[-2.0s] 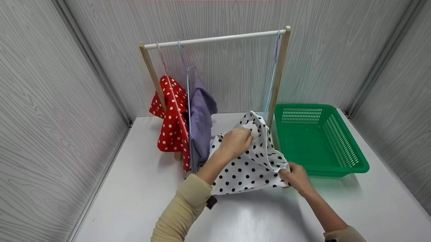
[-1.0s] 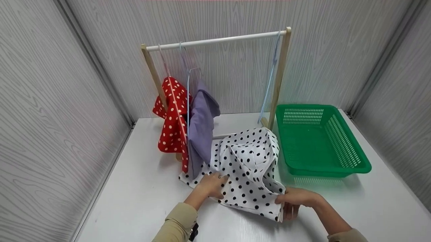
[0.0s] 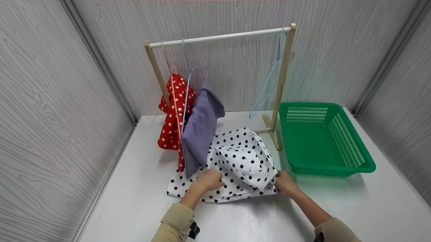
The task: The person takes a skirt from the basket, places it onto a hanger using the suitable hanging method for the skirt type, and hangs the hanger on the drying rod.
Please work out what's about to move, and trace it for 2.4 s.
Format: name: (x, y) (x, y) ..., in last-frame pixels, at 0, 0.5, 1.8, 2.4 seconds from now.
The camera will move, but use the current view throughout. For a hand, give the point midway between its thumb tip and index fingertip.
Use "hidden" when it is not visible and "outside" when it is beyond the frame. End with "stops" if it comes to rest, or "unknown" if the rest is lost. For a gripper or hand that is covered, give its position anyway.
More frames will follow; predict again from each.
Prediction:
white skirt with black polka dots: (232, 166) (226, 163) (251, 173) hidden
left hand: (219, 179) (259, 165) (234, 132) unknown
right hand: (265, 175) (268, 176) (273, 134) unknown

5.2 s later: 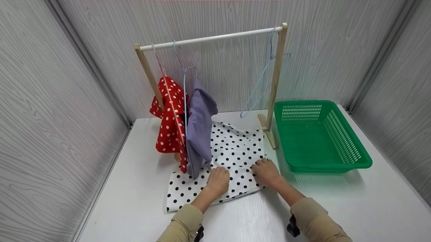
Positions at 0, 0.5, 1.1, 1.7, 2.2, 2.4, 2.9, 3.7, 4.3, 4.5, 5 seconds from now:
light blue wire hanger: (266, 71) (266, 71) (266, 71) (268, 71) (273, 65) (273, 73) (264, 118) (268, 153) (274, 150) (279, 150) (278, 155)
left hand: (223, 174) (228, 182) (235, 188) (239, 187) (245, 185) (247, 184) (247, 184) (255, 180) (255, 173) (254, 173) (255, 164)
right hand: (252, 167) (250, 170) (253, 100) (254, 88) (267, 86) (268, 96) (263, 125) (266, 144) (271, 133) (277, 133) (279, 136)

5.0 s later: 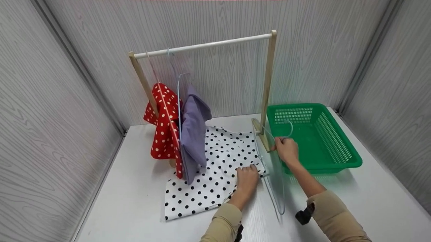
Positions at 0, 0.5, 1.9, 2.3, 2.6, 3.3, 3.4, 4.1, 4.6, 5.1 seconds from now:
light blue wire hanger: (272, 158) (275, 159) (267, 161) (262, 161) (256, 159) (233, 155) (233, 155) stops
left hand: (250, 167) (251, 171) (256, 177) (255, 180) (255, 172) (234, 164) (233, 164) stops
right hand: (273, 138) (275, 141) (263, 144) (260, 143) (256, 140) (258, 158) (258, 158) (254, 161) (250, 161) (250, 163)

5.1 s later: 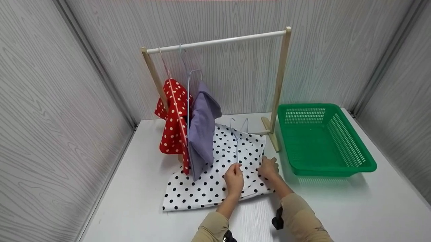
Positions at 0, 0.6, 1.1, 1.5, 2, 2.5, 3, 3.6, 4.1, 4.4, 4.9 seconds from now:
white skirt with black polka dots: (222, 168) (225, 165) (239, 158) (246, 155) (241, 149) (234, 139) (237, 140) (238, 147) (240, 141) (238, 134) (239, 128)
light blue wire hanger: (237, 152) (233, 150) (228, 146) (234, 138) (235, 127) (244, 124) (236, 122) (221, 127) (236, 121) (239, 114) (230, 104)
left hand: (237, 162) (234, 161) (231, 159) (234, 152) (232, 144) (238, 142) (233, 140) (223, 142) (234, 139) (236, 134) (230, 122)
right hand: (258, 162) (262, 150) (278, 135) (285, 135) (265, 149) (245, 153) (238, 170) (255, 163) (240, 171) (237, 171) (274, 157)

